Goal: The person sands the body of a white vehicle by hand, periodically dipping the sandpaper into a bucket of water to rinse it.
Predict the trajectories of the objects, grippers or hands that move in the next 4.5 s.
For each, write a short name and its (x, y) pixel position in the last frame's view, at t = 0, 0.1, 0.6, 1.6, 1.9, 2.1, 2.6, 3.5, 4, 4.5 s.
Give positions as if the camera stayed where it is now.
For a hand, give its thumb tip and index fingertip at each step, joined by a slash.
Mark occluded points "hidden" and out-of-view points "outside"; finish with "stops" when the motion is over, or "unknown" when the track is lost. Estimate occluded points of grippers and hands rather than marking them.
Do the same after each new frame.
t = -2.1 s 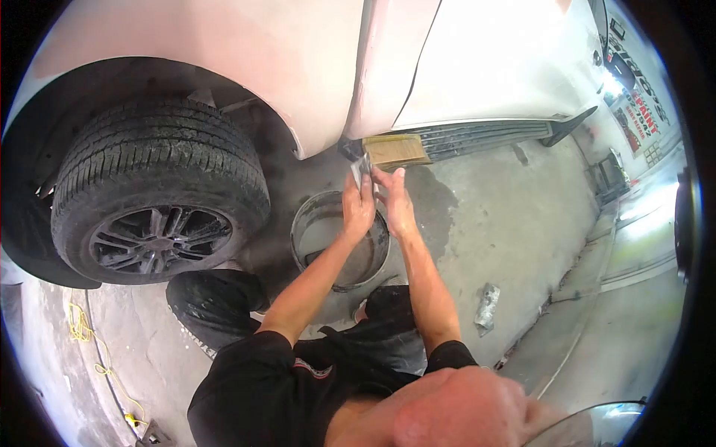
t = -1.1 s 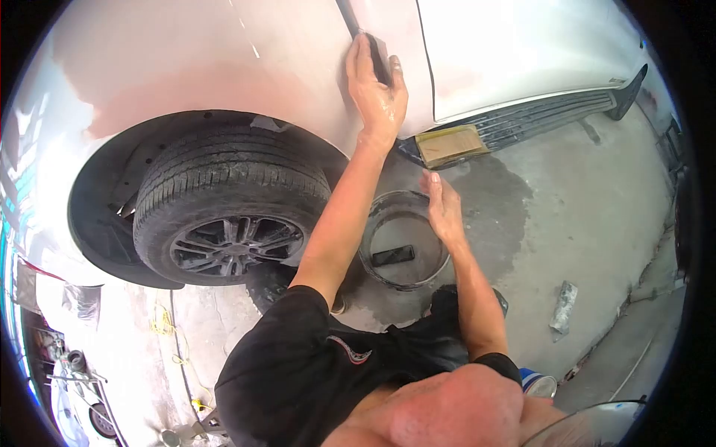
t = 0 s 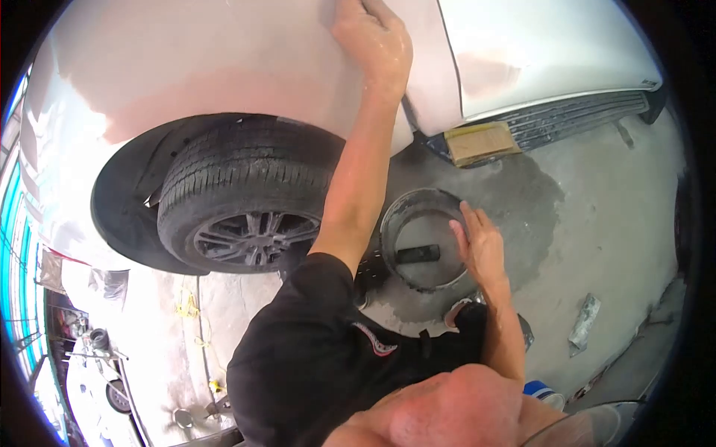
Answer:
folded grey sandpaper: (368, 9) (376, 31) (372, 4) (372, 0) outside (375, 9) (378, 21) (373, 7) (373, 2) (376, 20)
left hand: (381, 22)/outside (386, 34)/(366, 7) (383, 31)/(356, 3) (376, 19)/outside (384, 31)/outside (391, 40)/outside (385, 37)/(362, 6) (378, 24)/outside (384, 27)/outside (387, 38)/(353, 6)
right hand: (456, 223)/(465, 205) (454, 223)/(463, 203) (449, 229)/(456, 211) (433, 222)/(439, 203) (428, 222)/(433, 202) (427, 219)/(432, 199) (429, 222)/(434, 203) stops

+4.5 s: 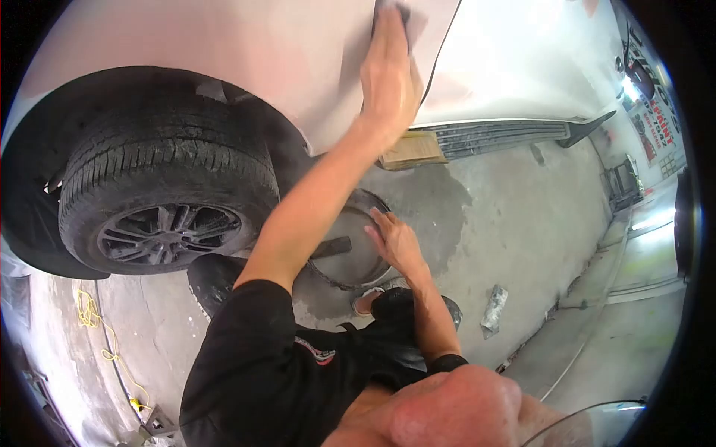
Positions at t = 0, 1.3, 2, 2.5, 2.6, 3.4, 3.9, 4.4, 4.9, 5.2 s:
folded grey sandpaper: (405, 21) (415, 12) (402, 39) (410, 25) (411, 22) (422, 7) outside (422, 3) (414, 9) (414, 30)
left hand: (403, 41)/outside (409, 17)/outside (402, 55)/(393, 14) (414, 12)/outside (410, 32)/outside outside (420, 3)/outside outside (421, 16)/outside (412, 43)/(405, 2)
right hand: (369, 229)/(375, 209) (368, 230)/(374, 211) (366, 230)/(371, 210) (365, 234)/(370, 214) (365, 232)/(369, 212) (359, 230)/(363, 211) (356, 232)/(361, 213) (365, 238)/(370, 218) stops

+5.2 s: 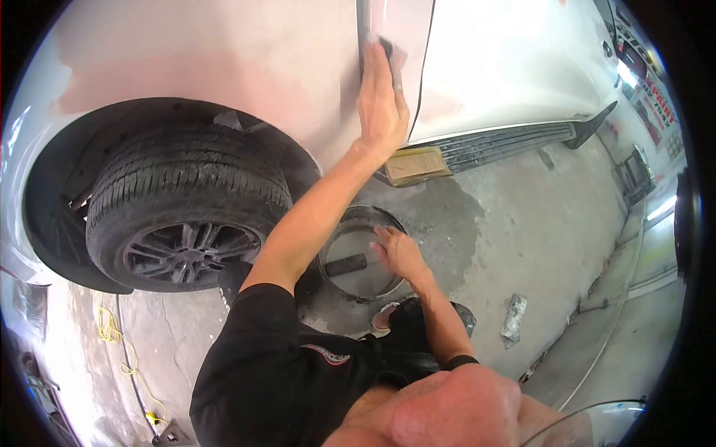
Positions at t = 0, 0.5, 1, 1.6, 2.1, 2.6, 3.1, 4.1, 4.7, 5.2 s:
folded grey sandpaper: (390, 54) (386, 73) (384, 47) (389, 31) (393, 23) (397, 15) hidden hidden hidden (382, 77)
left hand: (392, 65)/(378, 30) (392, 94)/(370, 64) (391, 64)/(369, 30) (391, 44)/(372, 11) (390, 10)/outside (392, 23)/outside (390, 15)/outside (394, 20)/outside (393, 11)/outside (390, 84)/(368, 54)

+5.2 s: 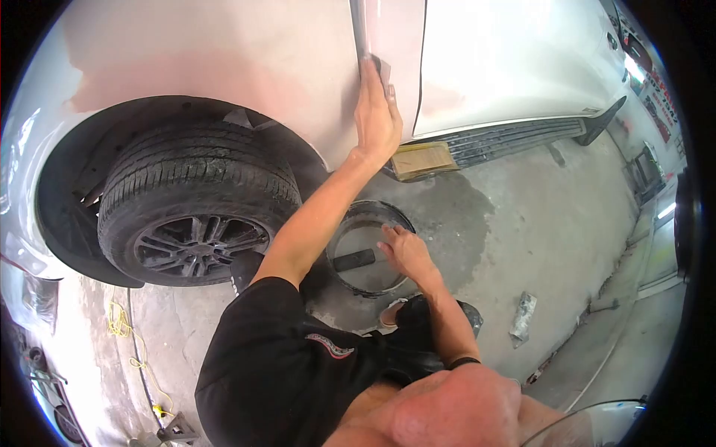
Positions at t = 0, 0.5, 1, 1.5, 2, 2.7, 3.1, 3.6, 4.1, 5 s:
folded grey sandpaper: (379, 70) (379, 48) (379, 22) (365, 98) (364, 212) (356, 209) (362, 209) (354, 202) (370, 250) (384, 248)
left hand: (387, 77)/(364, 48) (387, 23)/outside (390, 32)/(365, 3) (370, 113)/(361, 89) (361, 200)/(369, 211) (353, 197)/(360, 206) (359, 197)/(365, 210) (353, 202)/(357, 199) (368, 231)/(368, 239) (377, 234)/(379, 238)
right hand: (381, 247)/(386, 230) (382, 248)/(386, 229) (380, 246)/(385, 227) (393, 228)/(396, 210) (380, 32)/(370, 1) (382, 96)/(370, 64) (370, 23)/outside (360, 213)/(362, 210) (367, 241)/(364, 246) (380, 250)/(383, 251)

